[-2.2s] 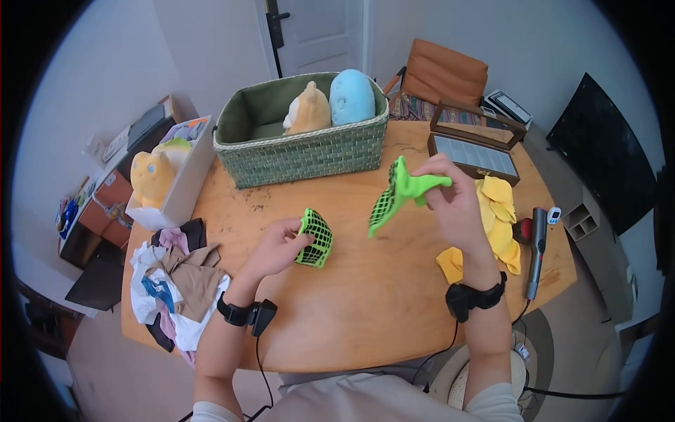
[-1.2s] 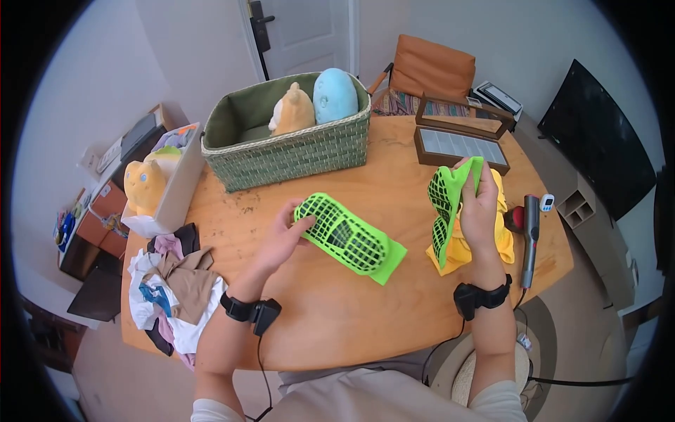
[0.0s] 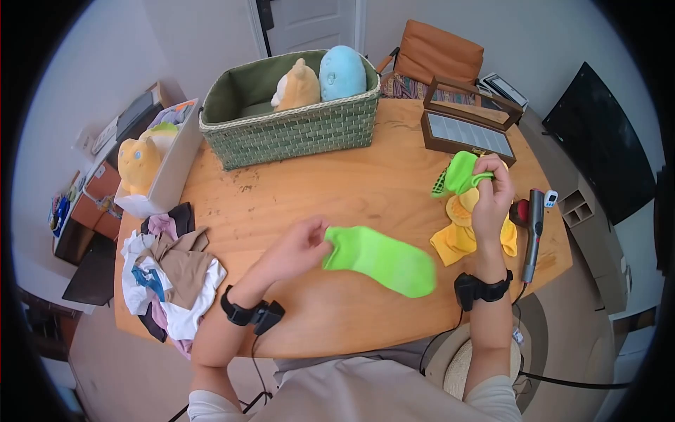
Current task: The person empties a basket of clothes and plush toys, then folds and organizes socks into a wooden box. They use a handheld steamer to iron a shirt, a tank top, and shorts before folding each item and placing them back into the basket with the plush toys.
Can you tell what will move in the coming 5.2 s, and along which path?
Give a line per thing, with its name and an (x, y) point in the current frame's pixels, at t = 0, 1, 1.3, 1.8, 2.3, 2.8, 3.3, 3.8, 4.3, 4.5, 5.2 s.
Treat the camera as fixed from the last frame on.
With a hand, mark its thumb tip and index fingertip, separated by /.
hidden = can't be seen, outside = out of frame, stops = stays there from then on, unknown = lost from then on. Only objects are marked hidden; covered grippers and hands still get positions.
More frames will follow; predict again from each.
green grip sock: (380, 258) (340, 280) (343, 280) (314, 262) stops
green grip sock: (459, 174) (342, 229) stops
gray and red handheld steamer: (533, 228) (533, 228) (533, 228) (533, 228) (533, 228) (543, 226) (384, 264) (318, 274) (324, 271) (329, 274) (381, 274)
left hand: (330, 243)/(333, 237) (311, 280)/(319, 281) (302, 269)/(296, 260) (297, 233)/(289, 233) (296, 251)/(292, 244) (293, 256)/(292, 250) (289, 257)/(284, 257) (274, 269)/(273, 277) (277, 270)/(278, 277) (285, 273)/(282, 279) (290, 274)/(280, 278)
right hand: (480, 176)/(478, 172) (387, 279)/(383, 271) (397, 285)/(395, 274) (385, 237)/(386, 221) (521, 202)/(531, 196) (552, 237)/(537, 240) (412, 305)/(406, 278) (350, 304)/(349, 287) (355, 302)/(356, 285) (363, 305)/(362, 288) (411, 308)/(408, 289)

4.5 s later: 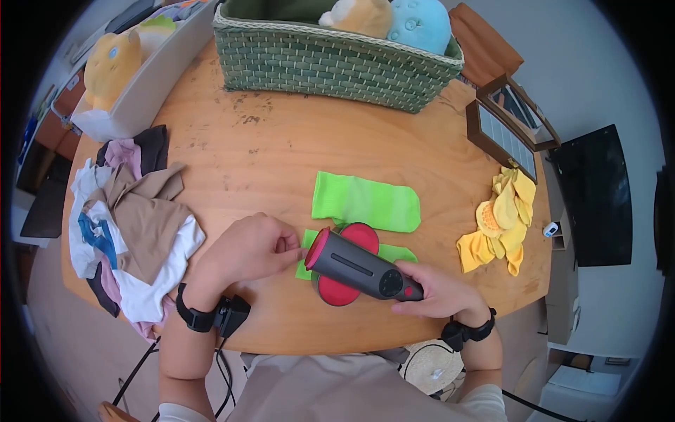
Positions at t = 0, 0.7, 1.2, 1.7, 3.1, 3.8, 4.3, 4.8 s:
gray and red handheld steamer: (355, 266) (411, 275) (441, 265) (388, 191) (380, 197) (444, 217) (484, 218) (489, 205)
left hand: (294, 254)/(287, 259) (299, 253)/(284, 258) (299, 250)/(286, 252) (302, 231)/(299, 219) (290, 232)/(308, 210) stops
right hand: (392, 311)/(389, 287) (438, 319)/(434, 296) (458, 312)/(455, 282) (424, 234)/(413, 204) (416, 242)/(401, 210) (462, 263)/(460, 243) (484, 256)/(487, 240) (487, 227)/(489, 228)

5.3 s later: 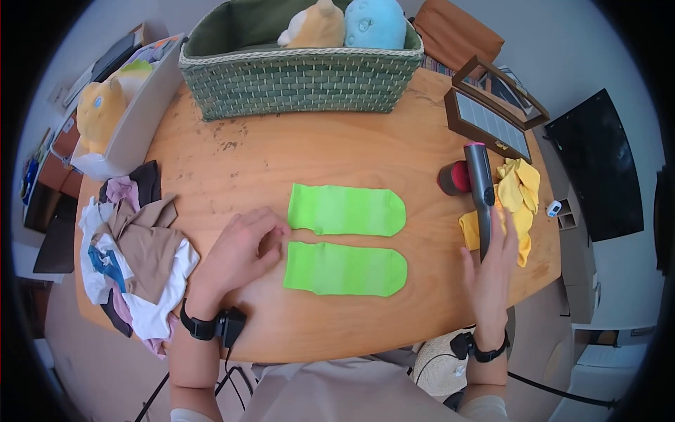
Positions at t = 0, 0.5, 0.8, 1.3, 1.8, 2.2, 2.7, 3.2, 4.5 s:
green grip sock: (345, 269) (345, 269) (345, 269) (345, 269) (345, 270) (323, 212) (322, 228) (323, 246) (331, 237)
green grip sock: (347, 210) (347, 210) (347, 209) (330, 207) (327, 205) (327, 205) (330, 198) (322, 278) (358, 247)
left hand: (275, 249)/(283, 237) (276, 249)/(295, 233) (285, 243)/(297, 218) (281, 230)/(280, 193) (287, 273)/(279, 257) (264, 218)/(255, 199) (275, 231)/(262, 192) (269, 249)/(267, 246) (315, 194)/(319, 186)
right hand: (473, 248)/(498, 208) (406, 231)/(396, 214) (406, 230)/(399, 218) (406, 203)/(407, 203) (399, 269)/(410, 262) (380, 210)/(391, 199) (378, 219)/(384, 212) (376, 226)/(375, 208) (343, 193)/(345, 184)

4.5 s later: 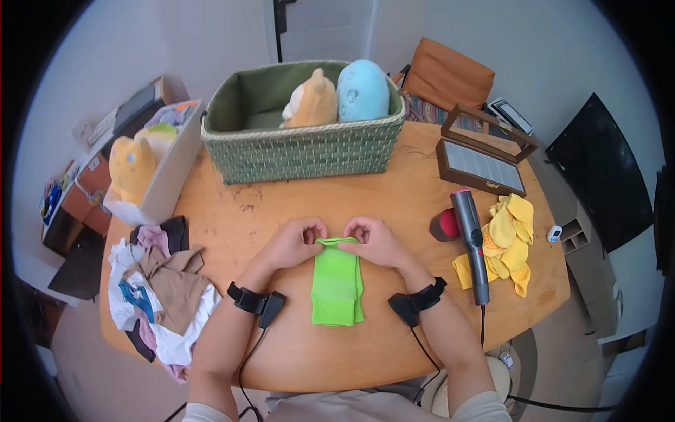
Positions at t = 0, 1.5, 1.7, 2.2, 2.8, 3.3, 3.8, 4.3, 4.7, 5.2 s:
green grip sock: (335, 282) (334, 279) (334, 279) (333, 278) (337, 273) (343, 267) (337, 259) stops
green grip sock: (358, 289) (358, 283) (359, 283) (357, 282) (363, 282) (370, 275) (361, 268) (361, 267) (360, 262) (357, 260)

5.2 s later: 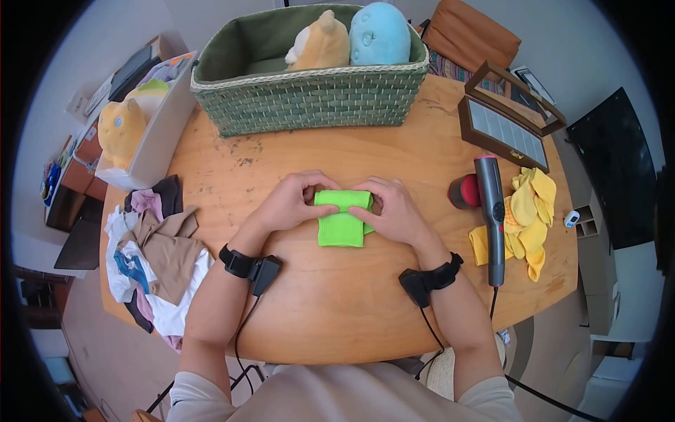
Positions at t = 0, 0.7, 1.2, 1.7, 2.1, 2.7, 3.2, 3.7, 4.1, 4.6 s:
green grip sock: (342, 217) (344, 212) (345, 206) (340, 202) stops
green grip sock: (366, 224) (353, 200) (352, 195) (346, 191) (347, 193) (341, 198) stops
left hand: (335, 212)/(337, 193) (335, 202)/(337, 191) (337, 200)/(339, 186) (331, 205)/(339, 183) (330, 195)/(335, 183) (330, 210)/(337, 188) (334, 222)/(337, 194) stops
right hand: (354, 209)/(356, 193) (354, 209)/(354, 191) (362, 205)/(348, 184) (354, 203)/(350, 183) (356, 204)/(352, 185) (350, 209)/(353, 186) (350, 218)/(349, 199) (348, 215)/(346, 192) (436, 112)/(443, 93) (512, 164)/(510, 148)

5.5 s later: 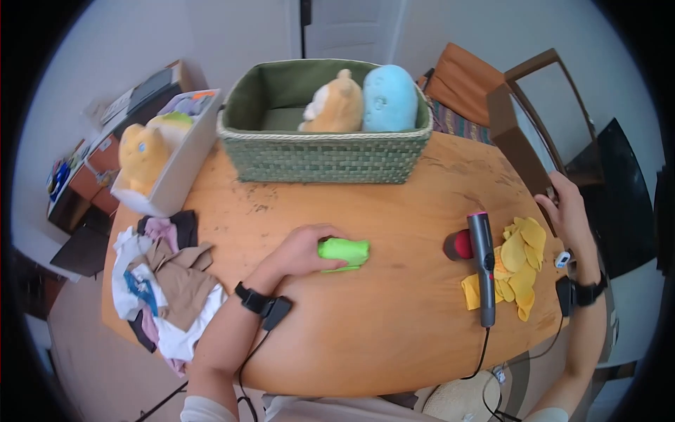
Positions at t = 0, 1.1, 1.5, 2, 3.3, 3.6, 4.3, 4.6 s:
green grip sock: (344, 252) (233, 270) (290, 275) (329, 304) (300, 247) (303, 243) (301, 257) (301, 258)
green grip sock: (348, 251) (240, 262) (295, 277) (331, 299) (301, 245) (303, 242) (301, 255) (302, 256)
wooden compartment box with glass lid: (533, 137) (354, 241) (357, 246) stops
left hand: (341, 263)/(344, 240) (217, 270)/(238, 254) (284, 277)/(289, 252) (336, 316)/(318, 279) (305, 257)/(284, 246) (307, 254)/(288, 243) (299, 249)/(293, 231) (298, 251)/(293, 237)
right hand: (540, 200)/(548, 186) (351, 295)/(354, 288) (347, 304)/(347, 288) (344, 325)/(344, 290) (361, 317)/(363, 305) (359, 318)/(361, 309) (356, 324)/(359, 318) (355, 325)/(357, 319)

